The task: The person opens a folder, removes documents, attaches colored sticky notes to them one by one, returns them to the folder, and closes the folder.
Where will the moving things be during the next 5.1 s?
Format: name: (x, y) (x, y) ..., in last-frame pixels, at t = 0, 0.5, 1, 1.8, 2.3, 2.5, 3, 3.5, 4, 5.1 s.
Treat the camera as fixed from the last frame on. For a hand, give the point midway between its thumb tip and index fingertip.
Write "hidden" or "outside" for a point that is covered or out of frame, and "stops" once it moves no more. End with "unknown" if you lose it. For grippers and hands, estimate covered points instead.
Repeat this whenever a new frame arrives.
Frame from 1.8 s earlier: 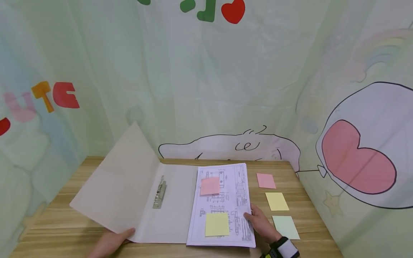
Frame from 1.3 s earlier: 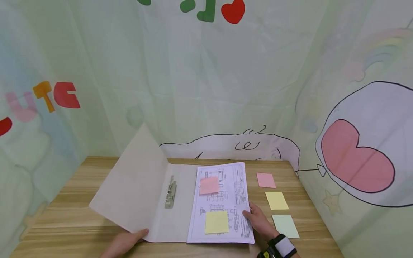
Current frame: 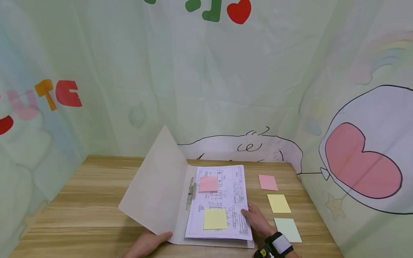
left hand: (162, 229) (165, 225) (165, 226) (167, 249) (193, 220) (188, 205) (181, 196) (181, 186) (182, 179) (184, 186)
right hand: (232, 203) (233, 203) (230, 203) (231, 205) (227, 215) stops

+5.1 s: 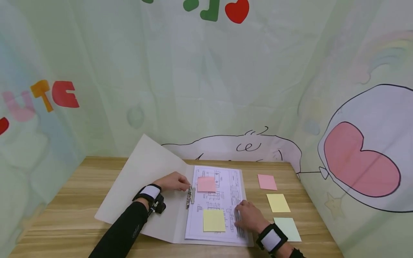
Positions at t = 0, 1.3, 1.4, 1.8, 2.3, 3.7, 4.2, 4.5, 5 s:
left hand: (183, 186) (180, 201) (180, 201) (181, 202) (181, 201) (182, 205) (187, 237) outside (158, 224)

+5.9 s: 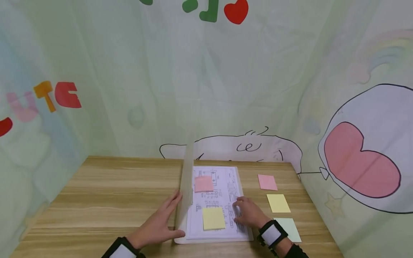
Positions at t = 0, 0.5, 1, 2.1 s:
white folder with metal clip: (186, 199) (208, 194) (216, 198) hidden
left hand: (177, 210) (191, 200) (197, 203) unknown
right hand: (225, 212) (226, 209) (234, 207) unknown

